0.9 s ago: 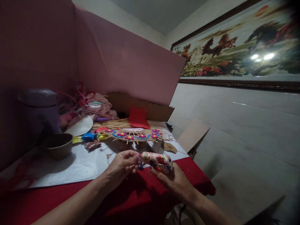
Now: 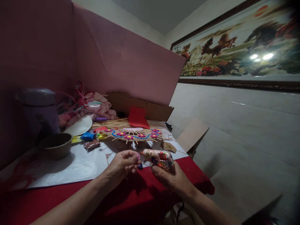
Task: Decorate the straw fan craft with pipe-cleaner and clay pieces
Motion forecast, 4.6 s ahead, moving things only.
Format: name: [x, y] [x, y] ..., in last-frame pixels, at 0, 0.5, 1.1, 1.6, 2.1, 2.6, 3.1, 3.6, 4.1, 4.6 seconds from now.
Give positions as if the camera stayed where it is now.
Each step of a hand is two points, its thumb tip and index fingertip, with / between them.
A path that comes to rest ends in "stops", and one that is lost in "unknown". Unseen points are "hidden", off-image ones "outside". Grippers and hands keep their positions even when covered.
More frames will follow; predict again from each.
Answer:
floral-patterned hot glue gun: [160, 158] [160, 160] [159, 160] [159, 160] [168, 153] [172, 151] [175, 154] stops
small pink ball: [139, 157] [139, 157] [139, 157] [139, 157] [138, 156] [139, 157] [114, 148] [97, 136] [102, 139] [103, 139]
left hand: [140, 156]/[140, 158] [140, 156]/[140, 158] [140, 156]/[139, 158] [140, 156]/[139, 158] [139, 156]/[139, 157] [140, 156]/[139, 158] [117, 148]/[115, 148] [102, 135]/[98, 136] [105, 138]/[102, 139] [106, 138]/[102, 139]
right hand: [153, 167]/[151, 160] [152, 166]/[150, 159] [151, 167]/[150, 162] [152, 167]/[151, 163] [161, 158]/[158, 156] [177, 157]/[176, 150] [142, 148]/[140, 142] [124, 144]/[124, 145] [128, 142]/[125, 143] [129, 142]/[127, 144]

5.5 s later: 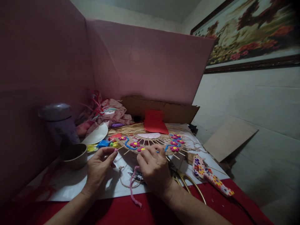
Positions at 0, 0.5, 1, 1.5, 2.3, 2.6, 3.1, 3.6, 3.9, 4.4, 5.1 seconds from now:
left hand: [118, 151]/[115, 149] [118, 150]/[116, 149] [119, 149]/[116, 149] [118, 149]/[116, 150] [118, 149]/[116, 150] [118, 149]/[115, 150] [118, 149]/[116, 150] [118, 149]/[117, 150] [118, 149]/[117, 150] [119, 150]/[115, 148] [106, 150]/[103, 153]
right hand: [141, 157]/[139, 160] [141, 156]/[138, 159] [140, 157]/[137, 159] [124, 166]/[127, 158] [125, 165]/[122, 153] [125, 165]/[122, 153] [125, 164]/[123, 153] [125, 164]/[122, 153] [125, 164]/[122, 153] [125, 163]/[122, 153] [126, 175]/[127, 157]

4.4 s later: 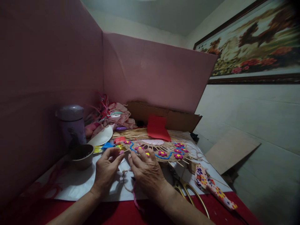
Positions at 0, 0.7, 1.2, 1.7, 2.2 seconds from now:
floral-patterned hot glue gun: [209, 183] [209, 183] [209, 183] [207, 180] [208, 175]
left hand: [126, 152]/[121, 151] [114, 151]/[111, 154] [117, 159]/[117, 161] [121, 165]/[120, 170] [126, 171]/[125, 177]
right hand: [131, 167]/[128, 156] [136, 177]/[135, 160] [236, 174]/[230, 175] [214, 192]/[215, 186] [218, 184]/[213, 183]

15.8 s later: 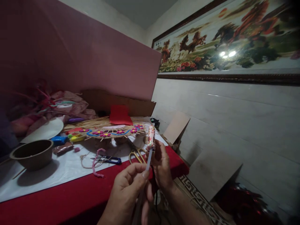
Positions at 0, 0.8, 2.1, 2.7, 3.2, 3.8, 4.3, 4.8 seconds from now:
floral-patterned hot glue gun: [151, 139] [137, 150] [134, 152] [140, 154] [138, 159] [146, 150] stops
long translucent glue stick: [144, 182] [119, 192] [127, 184] [189, 154] [189, 188] [200, 159] [199, 162] [195, 156]
left hand: [148, 168]/[151, 171] [130, 170]/[130, 176] [130, 158]/[132, 169] [129, 147]/[134, 144] [143, 155]/[139, 166] [128, 147]/[125, 159] [145, 151]/[144, 159] [141, 149]/[139, 158]
right hand: [149, 151]/[152, 141] [140, 159]/[141, 146] [133, 160]/[134, 151] [145, 160]/[140, 162] [143, 171]/[139, 170] [154, 157]/[149, 158] [152, 155]/[149, 157] [152, 153]/[152, 158]

